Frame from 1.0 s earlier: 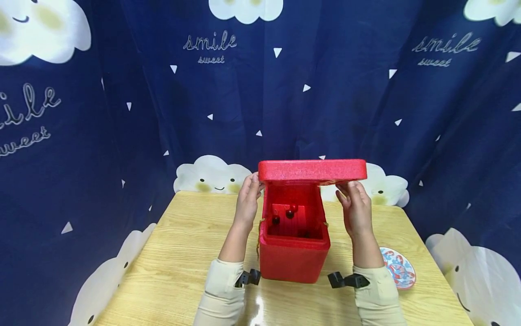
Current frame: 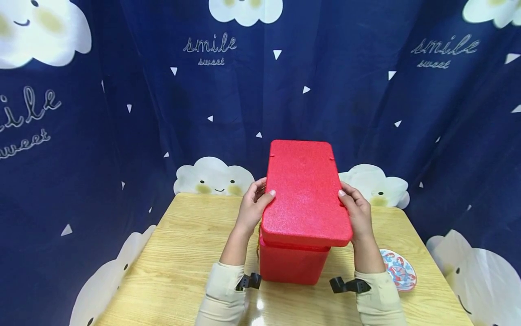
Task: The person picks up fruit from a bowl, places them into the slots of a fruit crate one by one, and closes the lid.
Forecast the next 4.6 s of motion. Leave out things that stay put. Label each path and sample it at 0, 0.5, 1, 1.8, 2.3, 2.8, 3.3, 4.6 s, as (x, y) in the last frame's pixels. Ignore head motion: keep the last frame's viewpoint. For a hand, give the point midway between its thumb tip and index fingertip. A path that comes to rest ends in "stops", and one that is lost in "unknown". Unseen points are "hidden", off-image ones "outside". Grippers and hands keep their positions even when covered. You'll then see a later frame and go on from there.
red foam crate lid: (304, 190) (301, 190) (296, 200) stops
left hand: (273, 185) (272, 191) (271, 201) (273, 199) stops
right hand: (343, 186) (335, 191) (327, 202) (324, 201) (324, 202) (323, 202) (323, 203) (322, 199)

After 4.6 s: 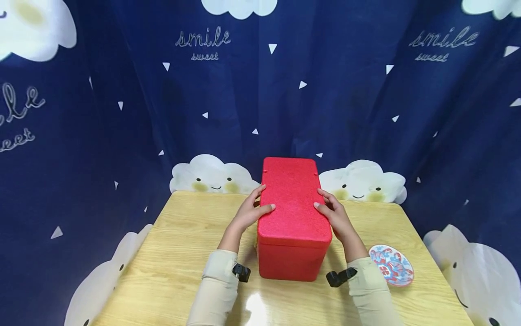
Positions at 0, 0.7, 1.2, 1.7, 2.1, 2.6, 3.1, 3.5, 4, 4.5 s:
left hand: (271, 195) (272, 196) (273, 195) (272, 195) (273, 188) (275, 175) stops
right hand: (319, 196) (319, 198) (319, 198) (318, 198) (319, 185) (314, 174) stops

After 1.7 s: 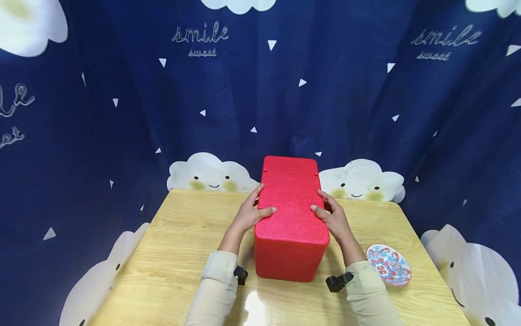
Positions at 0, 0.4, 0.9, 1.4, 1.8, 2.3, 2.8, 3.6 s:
left hand: (271, 195) (271, 188) (273, 174) stops
right hand: (317, 198) (318, 185) (313, 173) stops

